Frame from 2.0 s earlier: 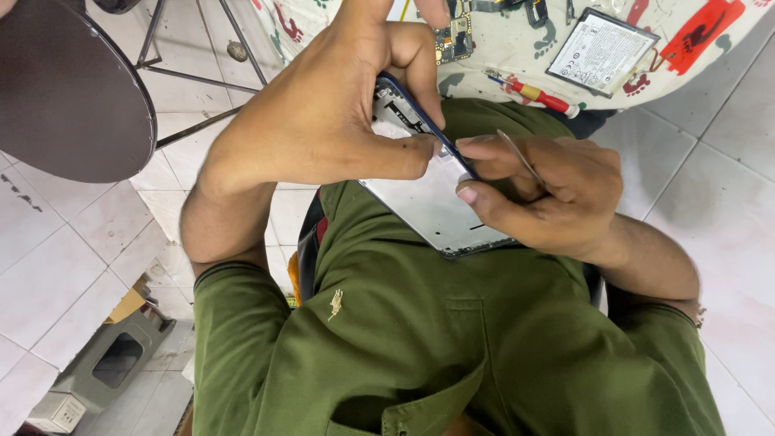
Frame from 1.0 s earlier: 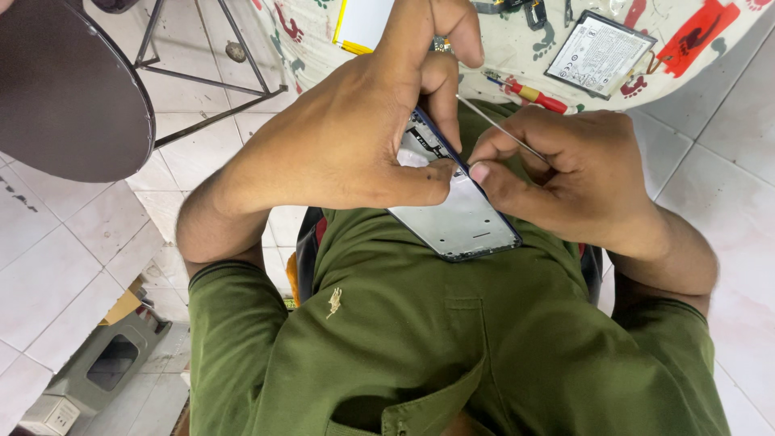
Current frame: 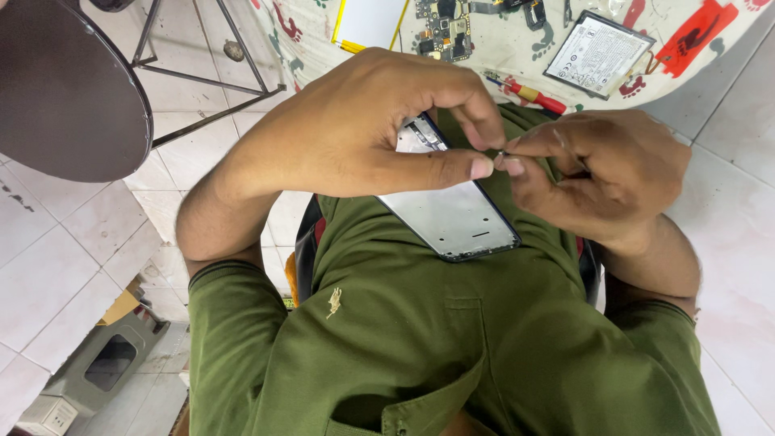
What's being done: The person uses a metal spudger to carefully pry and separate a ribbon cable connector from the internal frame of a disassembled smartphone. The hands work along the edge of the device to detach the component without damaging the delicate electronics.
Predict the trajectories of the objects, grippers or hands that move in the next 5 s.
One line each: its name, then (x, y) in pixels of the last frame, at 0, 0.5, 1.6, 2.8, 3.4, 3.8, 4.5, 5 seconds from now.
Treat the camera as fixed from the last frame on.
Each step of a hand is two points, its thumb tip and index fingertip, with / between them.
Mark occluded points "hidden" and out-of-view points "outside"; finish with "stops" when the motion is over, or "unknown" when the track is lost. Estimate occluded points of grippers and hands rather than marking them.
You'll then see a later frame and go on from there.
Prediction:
blue smartphone frame with silver inner plate: (441, 191) (444, 190) (452, 192) (458, 197) (472, 191) (474, 189) (481, 191) (463, 186)
metal tweezers (spudger tool): (569, 153) (541, 207) (535, 120) (527, 114) (541, 106) (546, 104) (549, 98) (551, 92)
left hand: (478, 174)/(481, 139) (480, 170)/(476, 150) (465, 111)/(496, 62) (480, 131)/(501, 73) (473, 174)/(482, 141) (481, 166)/(494, 135) (480, 158)/(501, 115) (475, 167)/(497, 143)
right hand: (511, 152)/(531, 140) (492, 172)/(520, 157) (496, 171)/(504, 165) (509, 185)/(498, 168) (506, 181)/(507, 168) (515, 175)/(517, 162) (519, 160)/(515, 155) (509, 160)/(516, 153)

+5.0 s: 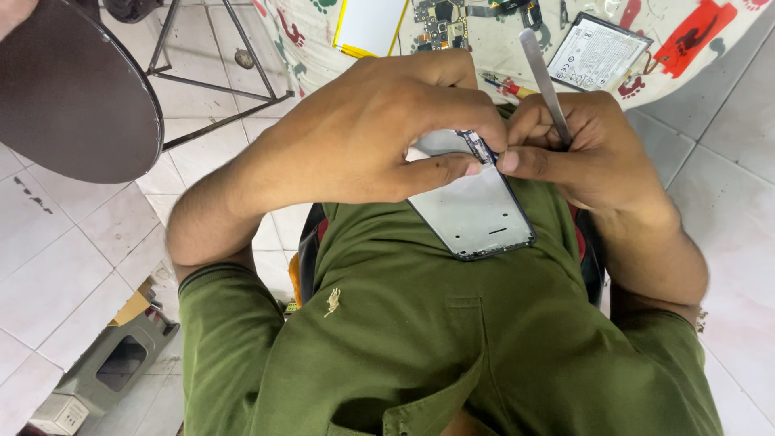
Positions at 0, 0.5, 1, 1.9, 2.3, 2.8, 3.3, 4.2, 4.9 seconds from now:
blue smartphone frame with silver inner plate: (458, 189) (446, 180) stops
metal tweezers (spudger tool): (549, 94) (654, 241) (559, 227) (550, 225) (545, 224) (589, 183) (555, 192) (560, 183) (557, 182)
left hand: (470, 169)/(491, 146) (461, 157)/(470, 129) (460, 159)/(473, 128) (455, 145)/(467, 136) (452, 144)/(469, 131) (452, 145)/(467, 131) (452, 142)/(455, 118) (455, 145)/(461, 122) (454, 146)/(459, 123)
right hand: (507, 162)/(514, 155) (543, 200)/(544, 170) (483, 196)/(504, 169) (494, 182)/(495, 174) (494, 183)/(496, 176) (564, 164)/(529, 154) (536, 184)/(514, 168) (502, 174)/(512, 172) (500, 178)/(509, 174)

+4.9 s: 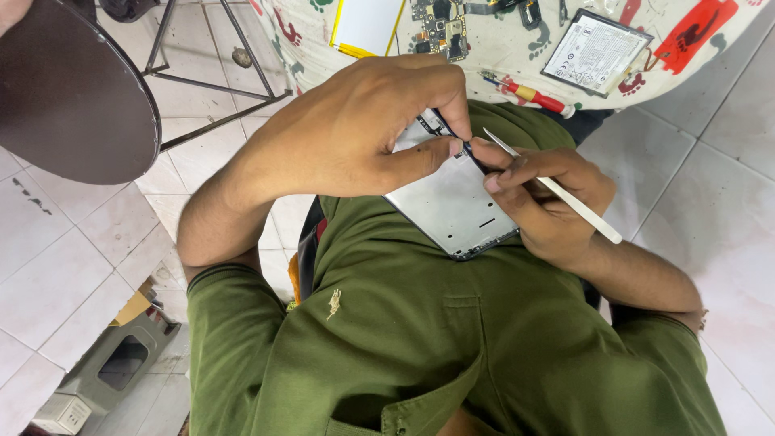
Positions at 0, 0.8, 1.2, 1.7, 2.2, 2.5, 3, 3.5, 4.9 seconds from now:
blue smartphone frame with silver inner plate: (441, 184) (448, 189) (450, 189) (449, 188) (446, 191) (446, 189) (446, 192) (449, 192) (457, 199)
metal tweezers (spudger tool): (552, 185) (577, 122) (581, 134) (569, 124) (566, 106) (584, 136) (577, 164) (572, 190) (600, 124)
left hand: (447, 152)/(452, 129) (454, 155)/(455, 121) (455, 158)/(454, 122) (453, 163)/(457, 123) (450, 165)/(464, 143) (450, 161)/(451, 135) (472, 162)/(460, 137) (473, 167)/(460, 143) (471, 172)/(478, 159)
right hand: (495, 181)/(504, 178) (490, 151)/(513, 137) (495, 157)/(519, 141) (489, 154)/(513, 138) (490, 159)/(515, 134) (495, 148)/(531, 138) (490, 154)/(548, 175) (485, 171)/(536, 185) (500, 177)/(550, 149)

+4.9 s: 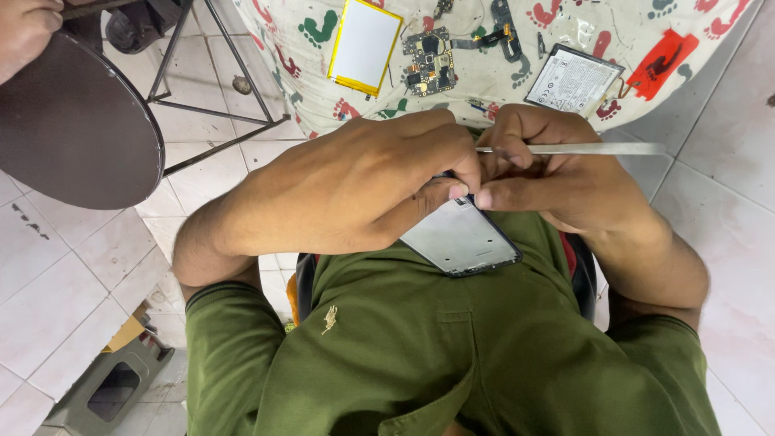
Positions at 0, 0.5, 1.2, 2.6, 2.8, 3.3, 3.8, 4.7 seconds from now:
metal tweezers (spudger tool): (569, 149) (555, 136) (565, 180) (546, 211) stops
left hand: (455, 193)/(461, 182) (449, 205)/(467, 189) (435, 199)/(452, 178) (432, 191)/(439, 161) (436, 188)/(444, 126) (437, 191)/(444, 133) (438, 192)/(431, 153) (432, 189)/(433, 151)
right hand: (483, 198)/(527, 172) (482, 194)/(517, 162) (482, 207)/(524, 191) (478, 203)/(522, 203) (476, 201)/(518, 206) (480, 203)/(525, 209) (479, 207)/(521, 209) (475, 201)/(518, 205)

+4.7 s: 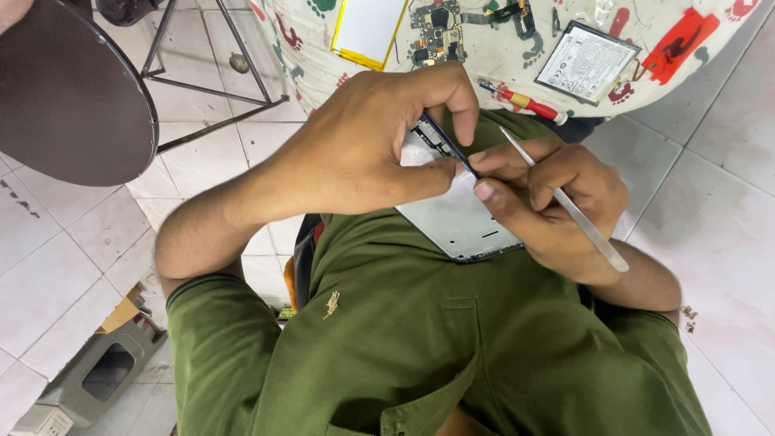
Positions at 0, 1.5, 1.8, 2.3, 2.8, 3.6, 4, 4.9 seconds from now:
blue smartphone frame with silver inner plate: (443, 197) (461, 197) (460, 197) (461, 202) (446, 205) stops
metal tweezers (spudger tool): (562, 199) (593, 163) (578, 138) (570, 128) (568, 134) (553, 244) (542, 245) (533, 252)
left hand: (448, 172)/(451, 129) (463, 154)/(466, 120) (461, 159)/(468, 127) (462, 169)/(476, 129) (451, 171)/(472, 156) (442, 165)/(465, 151) stops
right hand: (490, 185)/(536, 190) (517, 171)/(563, 172) (505, 161)/(545, 143) (502, 172)/(534, 142) (498, 172)/(535, 146) (486, 210)/(501, 186) (477, 207)/(487, 184) (474, 208)/(479, 184)

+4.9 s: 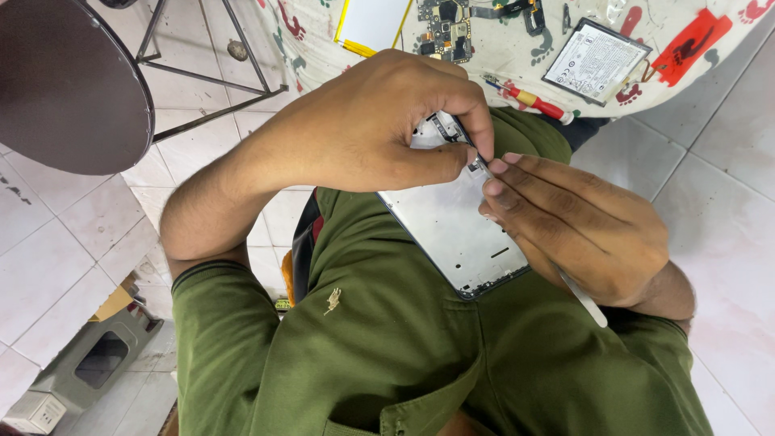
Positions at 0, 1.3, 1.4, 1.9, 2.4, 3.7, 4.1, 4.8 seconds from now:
metal tweezers (spudger tool): (545, 252) (572, 234) (572, 234) (577, 227) (573, 213) stops
left hand: (455, 160)/(477, 149) (455, 170)/(460, 144) (460, 172)/(457, 148) (458, 175)/(459, 150) (454, 177)/(460, 154) (462, 187)/(496, 86) (457, 185)/(487, 94) (458, 187)/(466, 117)
right hand: (484, 205)/(493, 181) (523, 207)/(522, 186) (523, 211)/(522, 188) (507, 214)/(530, 187) (501, 216)/(529, 188) (502, 218)/(538, 194) stops

